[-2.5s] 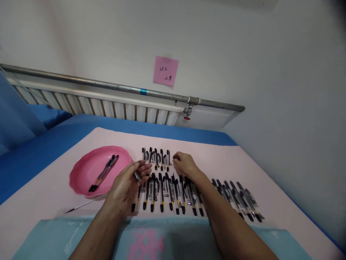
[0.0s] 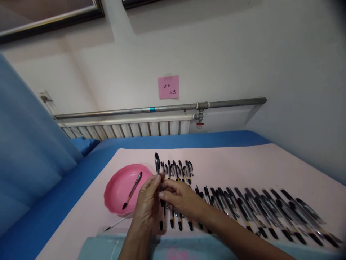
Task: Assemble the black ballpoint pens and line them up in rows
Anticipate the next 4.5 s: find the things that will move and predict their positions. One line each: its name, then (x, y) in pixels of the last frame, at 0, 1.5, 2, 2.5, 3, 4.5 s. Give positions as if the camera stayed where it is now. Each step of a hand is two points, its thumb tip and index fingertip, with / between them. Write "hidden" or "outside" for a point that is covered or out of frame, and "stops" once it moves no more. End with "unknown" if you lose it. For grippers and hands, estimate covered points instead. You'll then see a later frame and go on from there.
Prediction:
black ballpoint pen with clear barrel: (158, 170) (157, 194) (155, 190) (155, 190) (158, 189) (197, 178)
black pen cap: (157, 161) (136, 192) (137, 192) (133, 192) (139, 192) (134, 193)
left hand: (159, 176)/(161, 175) (141, 174)/(144, 173) (140, 174)/(144, 172) (134, 172)/(137, 172) (140, 174)/(143, 173) (137, 176)/(138, 176)
right hand: (161, 196)/(159, 197) (161, 197)/(159, 202) (161, 198)/(162, 199) (162, 197)/(164, 199) (165, 195)/(165, 200) (196, 172)/(194, 172)

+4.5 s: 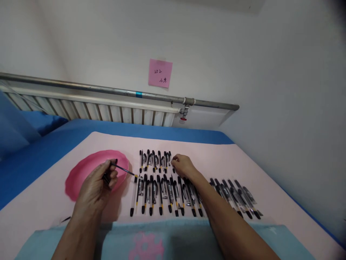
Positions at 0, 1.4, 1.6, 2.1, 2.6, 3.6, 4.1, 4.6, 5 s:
black ballpoint pen with clear barrel: hidden (103, 178) (103, 178) (103, 178) (103, 178) (103, 178) (106, 176) (108, 174) (105, 164)
black pen cap: (106, 179) (133, 188) (133, 188) (139, 191) (132, 188) (141, 182) (174, 157) stops
pen ink refill: (125, 170) (174, 159) (172, 160) (172, 160) (172, 160) (172, 160) hidden hidden hidden
left hand: (111, 161)/(112, 161) (140, 174)/(141, 167) (140, 173)/(143, 167) (145, 176)/(147, 169) (141, 173)/(143, 166) (141, 165)/(141, 159) (113, 157)/(121, 155) (97, 166)/(96, 163) (109, 166)/(109, 168)
right hand: (173, 161)/(172, 162) (176, 162)/(173, 162) (176, 156)/(173, 157) (142, 180)/(136, 180) (176, 163)/(174, 164) (145, 184)/(140, 183) (176, 158)/(175, 158) (177, 154)/(174, 155) (165, 155)/(162, 156)

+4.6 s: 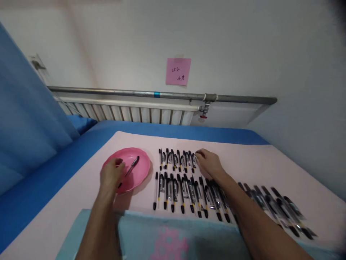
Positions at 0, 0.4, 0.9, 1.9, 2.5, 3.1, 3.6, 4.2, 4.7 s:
black ballpoint pen with clear barrel: (130, 170) (126, 160) (152, 169) (150, 172) (152, 174) (154, 176) (157, 176) (204, 155) (198, 162)
black pen cap: hidden (128, 148) (141, 156) (126, 161) (123, 161) (124, 162) (101, 163) (115, 164) (122, 163)
pen ink refill: hidden hidden hidden hidden hidden hidden (127, 163) (139, 168) (144, 171)
left hand: (121, 162)/(120, 159) (131, 162)/(130, 164) (140, 154)/(143, 152) (137, 156)/(139, 155) (135, 155)/(138, 154) (136, 156)/(139, 154) (110, 154)/(111, 154) (124, 157)/(126, 155) (132, 158)/(133, 157)
right hand: (196, 153)/(192, 154) (184, 154)/(180, 155) (160, 181)/(162, 187) (157, 185)/(161, 186) (157, 176)/(155, 181) (156, 175)/(154, 180) (162, 178)/(164, 184) (204, 157)/(202, 157) (198, 161)/(198, 161)

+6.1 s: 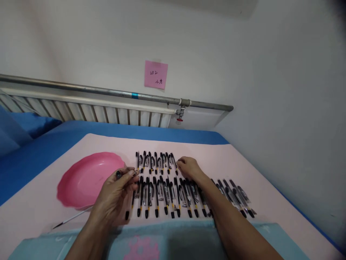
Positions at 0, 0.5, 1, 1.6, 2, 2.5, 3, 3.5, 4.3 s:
black pen cap: (119, 174) (133, 179) (135, 187) (139, 174) (166, 164) (178, 161) stops
left hand: (133, 173)/(132, 169) (148, 176)/(146, 174) (142, 173)/(145, 172) (145, 171)/(150, 167) (144, 170)/(147, 163) (142, 170)/(148, 168) (139, 170)/(145, 168) (137, 168)/(142, 167) outside
right hand: (179, 162)/(177, 163) (152, 180)/(148, 181) (183, 165)/(180, 166) (157, 177)/(151, 176) (166, 168)/(163, 165) (181, 161)/(180, 163) (181, 161)/(179, 163) (182, 161)/(179, 162) (263, 255)/(256, 245)

